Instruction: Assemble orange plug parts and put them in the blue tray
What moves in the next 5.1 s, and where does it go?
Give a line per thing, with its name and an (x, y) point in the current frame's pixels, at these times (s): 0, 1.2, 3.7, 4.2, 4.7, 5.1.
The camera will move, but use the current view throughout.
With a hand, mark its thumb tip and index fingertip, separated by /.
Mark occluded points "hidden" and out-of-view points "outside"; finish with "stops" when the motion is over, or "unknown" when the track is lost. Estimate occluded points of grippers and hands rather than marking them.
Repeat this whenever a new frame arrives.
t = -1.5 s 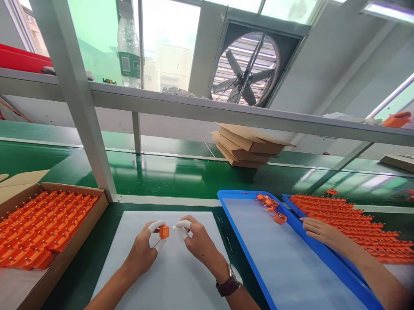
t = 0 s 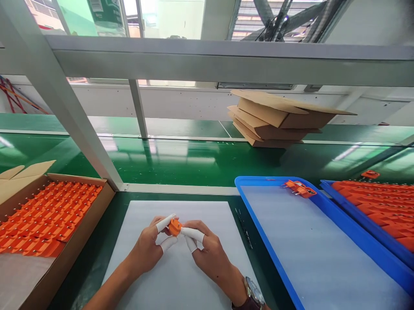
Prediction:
small white wiping cloth: (186, 236) (184, 229) hidden hidden (189, 228) (180, 229)

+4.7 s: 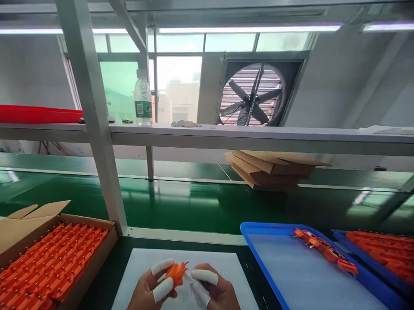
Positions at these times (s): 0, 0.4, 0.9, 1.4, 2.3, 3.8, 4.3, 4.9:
orange plug: (177, 274) (173, 280) (172, 282) (176, 295) (177, 298) (177, 286) (172, 279) (177, 279)
small white wiping cloth: (194, 284) (184, 285) (187, 280) (187, 293) (189, 295) (188, 282) (185, 287) (188, 279)
left hand: (173, 283)/(175, 265) (179, 292)/(179, 268) (177, 294)/(178, 268) (179, 308)/(186, 277) (174, 303)/(186, 276) (178, 296)/(182, 271) (173, 290)/(175, 264) (176, 292)/(178, 265)
right hand: (189, 286)/(187, 279) (189, 292)/(182, 285) (195, 292)/(185, 277) (192, 296)/(182, 283) (190, 295)/(183, 275) (193, 287)/(187, 277) (193, 301)/(180, 284) (192, 289)/(185, 275)

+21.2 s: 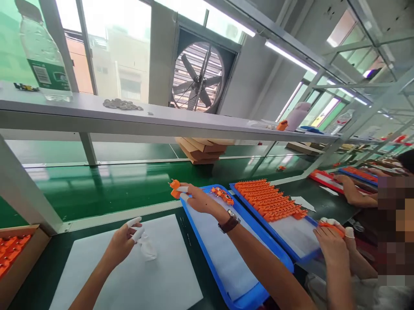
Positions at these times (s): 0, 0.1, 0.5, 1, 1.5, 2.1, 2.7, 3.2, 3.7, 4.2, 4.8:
orange plug: hidden (164, 207) (131, 243) (132, 243) (133, 243) (135, 253) (136, 253) (130, 245) (133, 248) (125, 243) (129, 241)
left hand: (141, 233)/(141, 222) (148, 234)/(146, 217) (139, 247)/(139, 235) (134, 248)/(132, 233) (132, 247)/(132, 233) (132, 254)/(137, 239) (132, 253)/(137, 238) (130, 251)/(126, 231) (133, 251)/(127, 232) (125, 246)/(122, 230) (127, 241)/(123, 230)

